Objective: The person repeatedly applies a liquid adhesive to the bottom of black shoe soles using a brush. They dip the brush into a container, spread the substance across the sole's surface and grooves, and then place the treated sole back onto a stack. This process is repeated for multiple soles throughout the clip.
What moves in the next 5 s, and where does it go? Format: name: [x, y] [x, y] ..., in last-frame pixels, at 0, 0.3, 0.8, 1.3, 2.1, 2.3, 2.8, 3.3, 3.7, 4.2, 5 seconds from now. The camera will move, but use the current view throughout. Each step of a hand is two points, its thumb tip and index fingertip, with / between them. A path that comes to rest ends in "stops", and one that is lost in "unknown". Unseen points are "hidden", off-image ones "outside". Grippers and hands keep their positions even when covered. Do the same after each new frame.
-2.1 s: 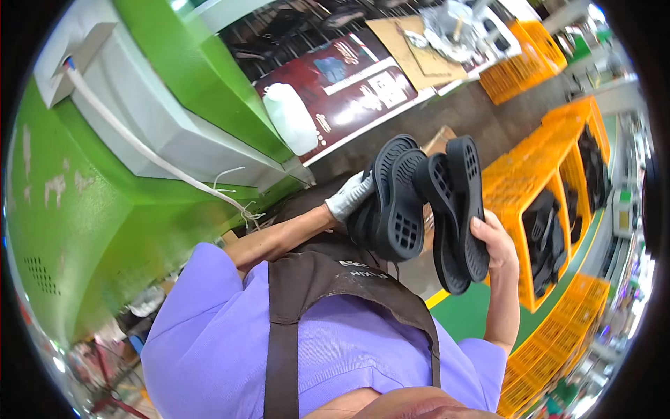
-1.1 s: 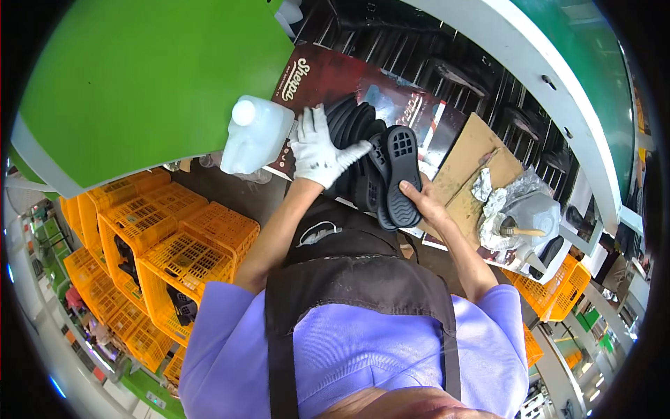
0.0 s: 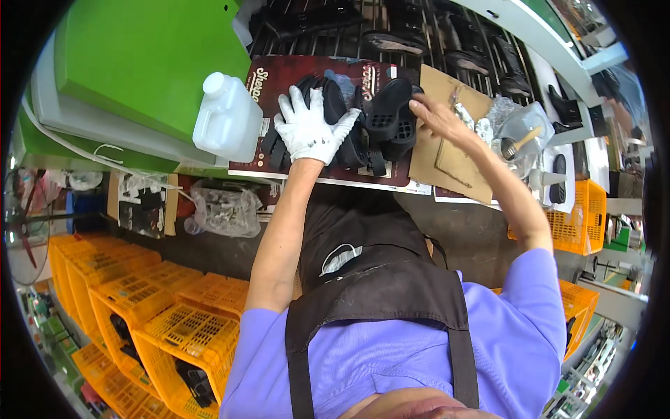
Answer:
small stack of black soles: [392, 117] [394, 119] [369, 128] [416, 107] stops
black shoe sole: hidden hidden hidden [409, 99] [477, 156] [475, 153] [466, 156] [463, 155] [452, 157] [447, 145] [437, 128]
wooden-handled brush: [522, 141] [522, 141] [522, 141] [522, 141] [526, 150] [526, 148] [536, 155] [536, 158] [534, 169] [533, 174] [529, 166]
left hand: [353, 116]/[314, 87] [358, 114]/[322, 90] [352, 113]/[316, 93] [370, 115]/[377, 101] [460, 132]/[489, 161] [458, 131]/[488, 158] [452, 140]/[472, 162] [472, 175]/[468, 154] [465, 175]/[460, 155] [462, 168]/[457, 142] [465, 151]/[467, 125]
right hand: [411, 106]/[415, 97] [403, 123]/[406, 109] [371, 157]/[381, 123] [420, 159]/[428, 108] [531, 146]/[531, 147] [528, 148]/[528, 148] [533, 152]/[529, 154] [530, 151]/[530, 154] [528, 163]/[526, 166] [528, 180]/[526, 174] [528, 170]/[529, 168]

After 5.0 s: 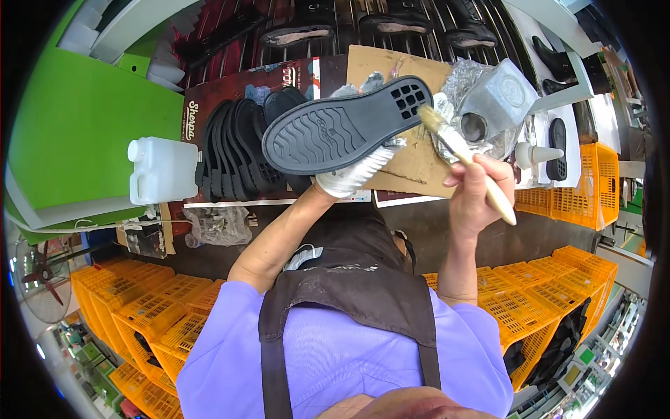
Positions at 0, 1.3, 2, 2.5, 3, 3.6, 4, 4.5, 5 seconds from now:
black shoe sole: [345, 128] [345, 148] [350, 144] [359, 152] [353, 176] [351, 173] [351, 160] [357, 164] [359, 186]
wooden-handled brush: [466, 162] [434, 154] [364, 176] [351, 180] [344, 180] [380, 174] [342, 203] [336, 194] [335, 167]
left hand: [391, 147]/[385, 113] [394, 161]/[374, 112] [387, 160]/[365, 128] [385, 183]/[374, 178] [384, 204]/[372, 205] [382, 206]/[390, 170] [378, 185]/[380, 147] [379, 201]/[368, 201] [375, 223]/[380, 197]
right hand: [472, 164]/[477, 159] [429, 148]/[437, 144] [370, 168]/[374, 164] [361, 172]/[360, 166] [354, 174]/[356, 167] [398, 166]/[401, 161] [344, 200]/[364, 187] [339, 194]/[349, 181] [349, 163]/[351, 157]

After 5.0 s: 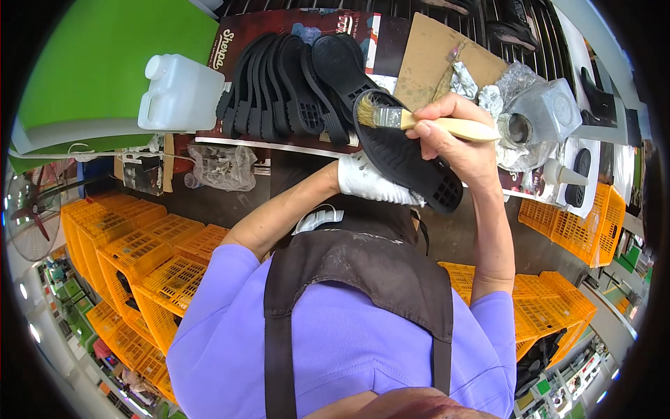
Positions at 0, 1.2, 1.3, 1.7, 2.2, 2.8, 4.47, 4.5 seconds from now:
black shoe sole: [406, 152] [356, 118] [352, 114] [347, 108] [366, 136] [375, 166] [357, 122] [356, 121]
wooden-handled brush: [424, 122] [400, 129] [398, 132] [395, 147] [392, 154] [393, 154] [428, 111] [417, 117]
left hand: [414, 195]/[425, 169] [323, 112]/[363, 117] [317, 109]/[358, 112] [316, 97]/[358, 95] [347, 112]/[374, 115] [368, 129]/[383, 160] [334, 120]/[363, 114] [330, 118]/[364, 116]
right hand: [419, 124]/[418, 119] [393, 123]/[390, 125] [389, 128]/[388, 128] [387, 141]/[386, 142] [389, 155]/[388, 150] [398, 170]/[398, 152] [411, 119]/[412, 109] [406, 124]/[406, 110]

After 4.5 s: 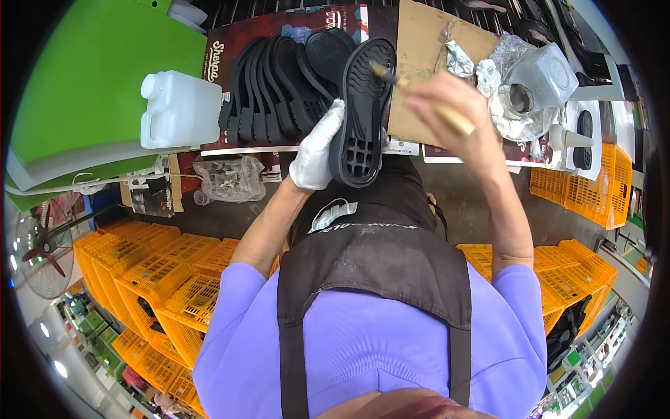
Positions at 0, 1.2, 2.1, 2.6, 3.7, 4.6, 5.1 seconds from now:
black shoe sole: [362, 111] [350, 104] [344, 96] hidden hidden hidden hidden
black shoe sole: hidden hidden hidden [326, 69] outside [407, 45] [426, 50]
wooden-handled brush: [423, 97] [393, 106] [445, 105] [496, 76] [546, 121] [546, 127] [559, 126]
left hand: [336, 111]/[369, 104] [325, 109]/[351, 94] [299, 102]/[350, 94] unknown
right hand: [413, 106]/[411, 91] [387, 90]/[384, 106] [457, 122]/[447, 112] [521, 93]/[509, 78] [541, 110]/[538, 111] [541, 117]/[539, 119] [558, 128]/[556, 121]

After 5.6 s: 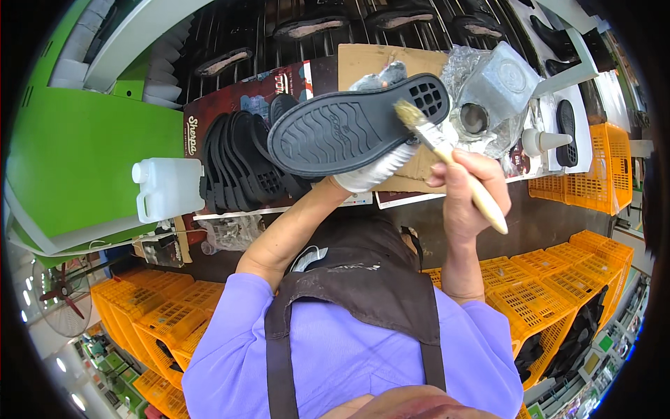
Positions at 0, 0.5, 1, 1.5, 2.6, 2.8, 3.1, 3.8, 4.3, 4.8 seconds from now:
black shoe sole: [358, 126] [358, 137] [357, 138] [356, 140] [364, 183] [351, 176] [340, 166] [316, 151] [344, 181] [350, 209]
wooden-handled brush: [450, 164] [429, 158] [425, 167] [368, 176] [383, 144] [384, 142] [372, 159] [356, 197] [353, 207] [353, 205]
left hand: [415, 142]/[402, 92] [408, 159]/[397, 113] [412, 160]/[385, 97] [375, 128]/[388, 107] [361, 242]/[382, 214] [342, 216]/[373, 181] [316, 182]/[351, 165] [290, 144]/[325, 135] [328, 167]/[346, 153] [342, 197]/[365, 182]
right hand: [453, 165]/[455, 155] [425, 159]/[431, 149] [411, 164]/[425, 153] [351, 177]/[363, 166] [372, 151]/[373, 138] [373, 146]/[371, 135] [365, 164]/[361, 151] [346, 206]/[347, 193] [349, 217]/[346, 207] [367, 219]/[355, 208]

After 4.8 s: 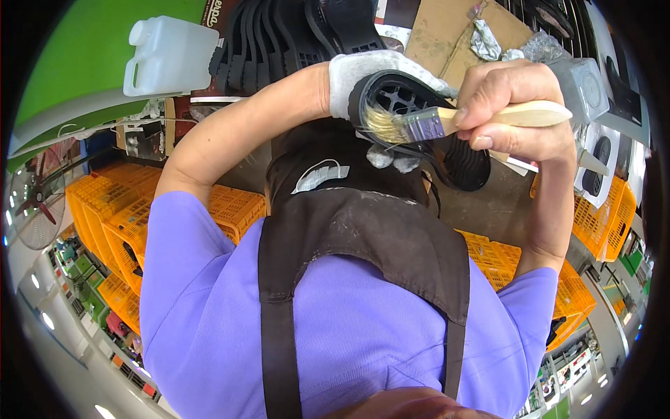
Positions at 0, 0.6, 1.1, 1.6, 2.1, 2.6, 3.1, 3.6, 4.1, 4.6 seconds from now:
black shoe sole: [421, 126] [417, 71] [416, 95] [426, 88] [398, 66] [391, 71] [384, 62] [378, 55] [315, 18] [312, 107]
wooden-handled brush: [466, 119] [537, 117] [514, 102] [501, 79] [447, 127] [482, 83] [427, 96] [451, 80] [459, 92] [462, 69]
left hand: [415, 108]/[442, 102] [373, 27]/[426, 60] [381, 43]/[432, 75] [408, 75]/[422, 54] [359, 42]/[408, 61] [346, 44]/[402, 66] [342, 47]/[379, 48] [351, 49]/[377, 31] [358, 80]/[362, 18] [356, 62]/[358, 31]
right hand: [478, 144]/[467, 124] [543, 146]/[538, 128] [509, 113]/[507, 95] [489, 73]/[489, 65] [445, 143]/[433, 129] [473, 83]/[465, 71] [425, 113]/[416, 92] [437, 82]/[431, 69] [443, 88]/[437, 79] [430, 52]/[430, 72]

